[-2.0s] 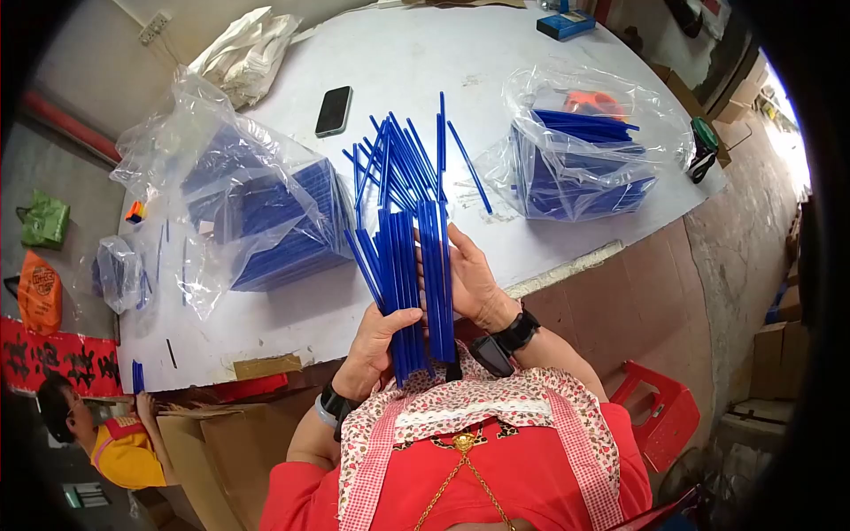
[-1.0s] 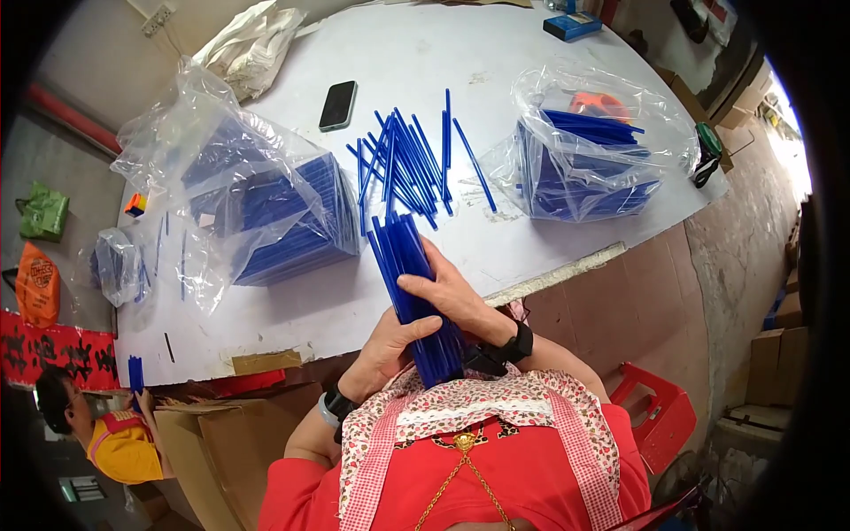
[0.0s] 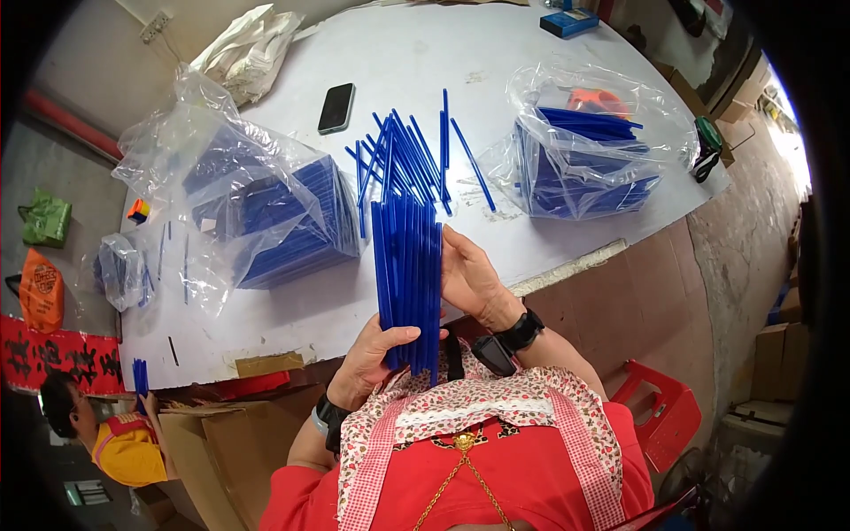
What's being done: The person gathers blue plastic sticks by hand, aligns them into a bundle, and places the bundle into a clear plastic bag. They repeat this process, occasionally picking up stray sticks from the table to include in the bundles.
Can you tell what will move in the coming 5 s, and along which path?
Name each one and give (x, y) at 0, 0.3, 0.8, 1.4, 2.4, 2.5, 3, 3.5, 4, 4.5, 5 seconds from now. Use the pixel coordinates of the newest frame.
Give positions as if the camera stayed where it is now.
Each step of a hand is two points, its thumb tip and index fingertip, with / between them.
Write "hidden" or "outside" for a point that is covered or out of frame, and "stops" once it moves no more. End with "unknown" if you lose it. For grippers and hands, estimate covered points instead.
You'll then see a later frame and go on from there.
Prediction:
bundle of blue plastic sticks: (408, 283) (408, 286) (411, 288) (413, 290) (400, 306) (437, 237) (406, 273) (399, 277) (399, 281) (412, 277) (415, 275)
left hand: (421, 331)/(431, 301) (422, 330)/(428, 305) (415, 333)/(420, 310) (414, 329)/(417, 306) (396, 326)/(433, 314) (369, 269)/(384, 247) (420, 325)/(417, 304) (413, 323)/(415, 302) (412, 327)/(416, 303) (411, 313)/(411, 296) (405, 312)/(407, 296)
right hand: (447, 224)/(409, 227) (458, 220)/(417, 222) (461, 225)/(424, 222) (443, 252)/(425, 232) (425, 267)/(416, 241) (414, 284)/(403, 261) (408, 248)/(399, 236) (415, 247)/(397, 234) (422, 251)/(401, 233) stops

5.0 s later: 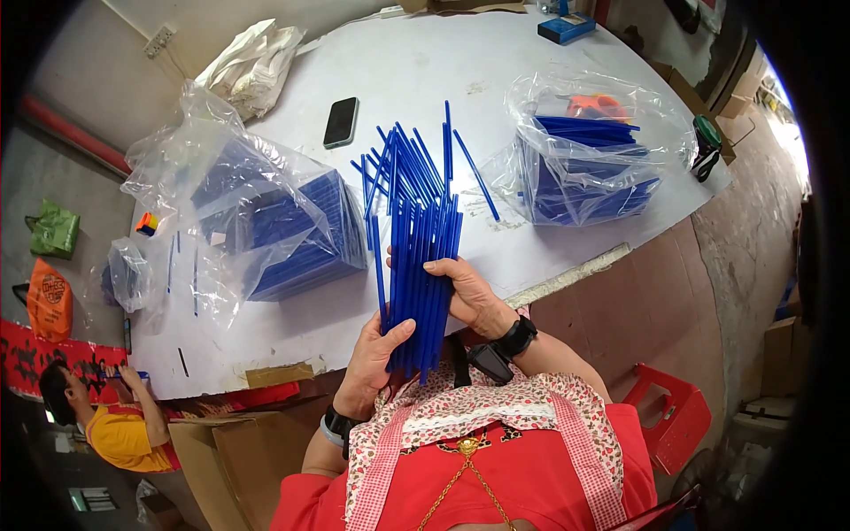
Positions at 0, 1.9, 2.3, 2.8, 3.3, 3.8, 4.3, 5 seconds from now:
bundle of blue plastic sticks: (421, 285) (428, 312) (444, 327) (458, 349) (461, 349) (455, 345) (408, 315) (402, 278)
single blue plastic stick: hidden hidden hidden hidden hidden (448, 295) (402, 155) (446, 130)
left hand: (412, 322)/(413, 306) (439, 354)/(438, 332) (454, 384)/(457, 352) (461, 399)/(469, 363) (463, 404)/(471, 364) (455, 396)/(461, 358) (425, 373)/(421, 342) (416, 314)/(415, 294)
right hand: (426, 268)/(401, 247) (422, 285)/(409, 272) (443, 257)/(430, 238) (459, 358)/(450, 351) (481, 344)/(472, 334) (449, 331)/(452, 319) (425, 153)/(424, 135) (410, 269)/(398, 252)

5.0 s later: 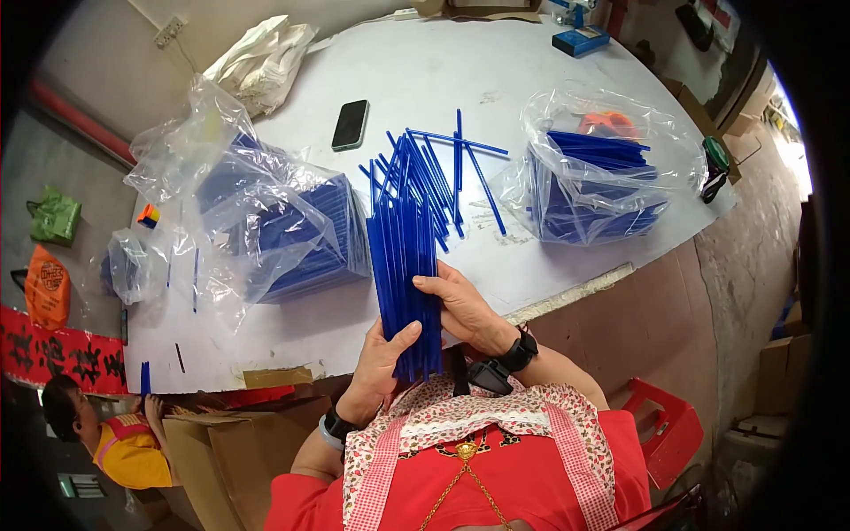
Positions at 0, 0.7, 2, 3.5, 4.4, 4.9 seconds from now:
bundle of blue plastic sticks: (406, 288) (413, 288) (386, 259) (398, 295) (405, 293) (406, 298)
single blue plastic stick: (458, 141) (458, 141) (491, 78) (472, 139) stops
left hand: (420, 325)/(419, 305) (414, 323)/(421, 310) (398, 301)/(403, 288) (409, 337)/(411, 314) (399, 330)/(404, 310) (406, 335)/(406, 312)
right hand: (415, 280)/(403, 262) (433, 281)/(411, 255) (521, 89)/(524, 71) (419, 280)/(399, 264) (441, 272)/(399, 262) (439, 273)/(404, 263)

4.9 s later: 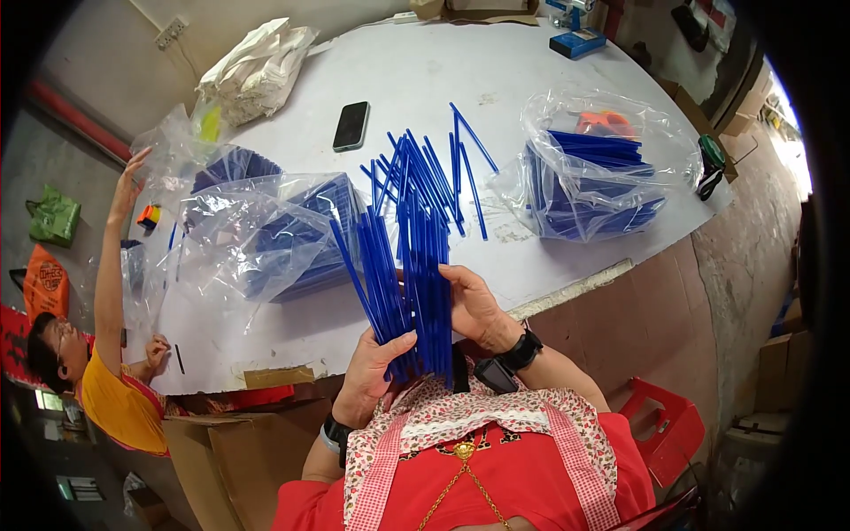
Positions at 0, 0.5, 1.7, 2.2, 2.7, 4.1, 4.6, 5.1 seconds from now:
bundle of blue plastic sticks: (409, 295) (415, 294) (411, 295) (413, 294) (426, 297) (410, 290) stops
left hand: (409, 331)/(409, 309) (401, 327)/(409, 308) (403, 320)/(411, 306) (411, 321)/(414, 308) (441, 356)/(439, 331) (401, 326)/(417, 316) (418, 334)/(418, 317) (406, 331)/(412, 315)

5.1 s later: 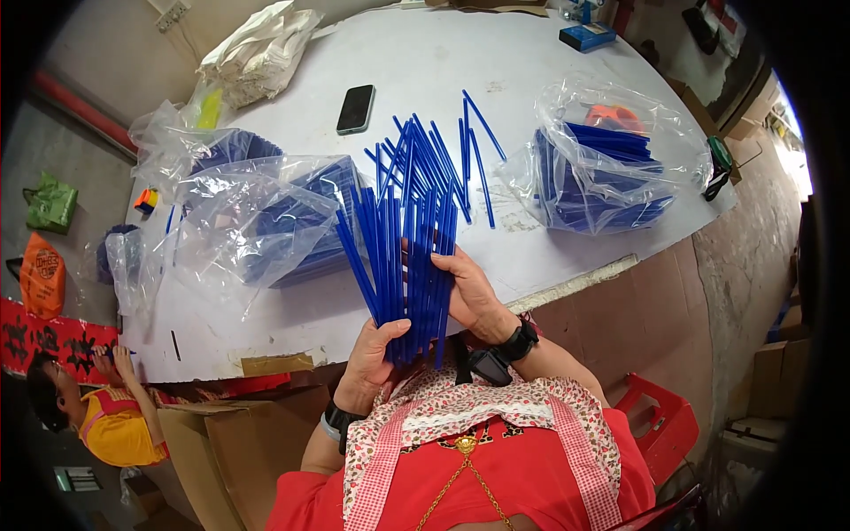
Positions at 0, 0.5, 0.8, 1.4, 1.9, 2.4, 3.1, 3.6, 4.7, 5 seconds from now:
bundle of blue plastic sticks: (409, 279) (413, 282) (424, 285) (426, 286) (422, 297) (421, 300) (418, 303) (423, 314) (413, 318) (415, 319)
left hand: (409, 320)/(416, 303) (433, 333)/(428, 310) (420, 323)/(429, 312) (417, 328)/(423, 311) (442, 357)/(438, 340) (437, 357)/(432, 338) (436, 356)/(433, 337) (439, 369)/(442, 344) (425, 347)/(438, 323) (423, 345)/(438, 323)
right hand: (433, 255)/(417, 232) (421, 257)/(406, 238) (426, 260)/(401, 246) (430, 267)/(407, 235) (422, 266)/(404, 250) (414, 269)/(405, 257) (416, 269)/(404, 257) (414, 273)/(393, 252) (414, 287)/(398, 271) (421, 288)/(403, 269)

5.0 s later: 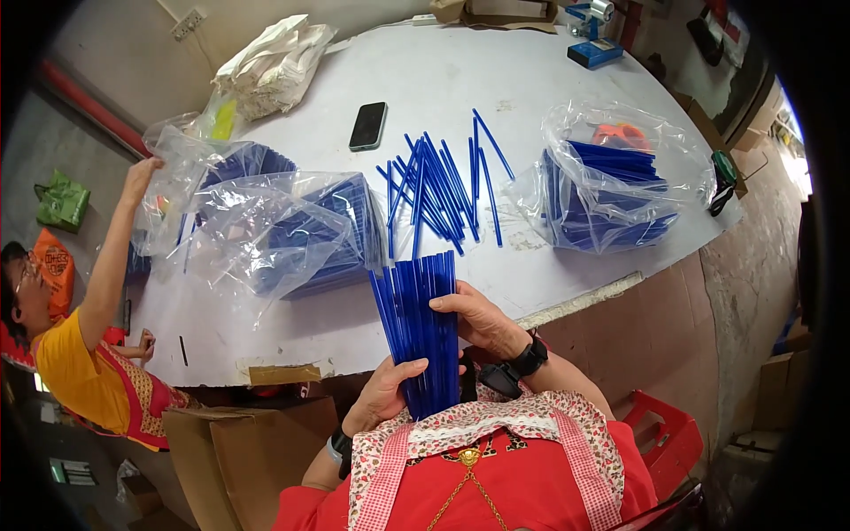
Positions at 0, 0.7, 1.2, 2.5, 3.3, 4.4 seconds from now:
bundle of blue plastic sticks: (422, 335) (436, 330) (441, 325) (445, 316) (452, 324) (442, 327)
left hand: (430, 360)/(444, 339) (446, 353)/(451, 336) (442, 341)/(450, 328) (458, 357)/(452, 331) (433, 344)/(442, 333) (450, 354)/(452, 331)
right hand: (429, 305)/(411, 286) (450, 291)/(424, 281) (470, 273)/(440, 266) (442, 274)/(429, 258) (498, 247)/(451, 242) (450, 259)/(431, 254)

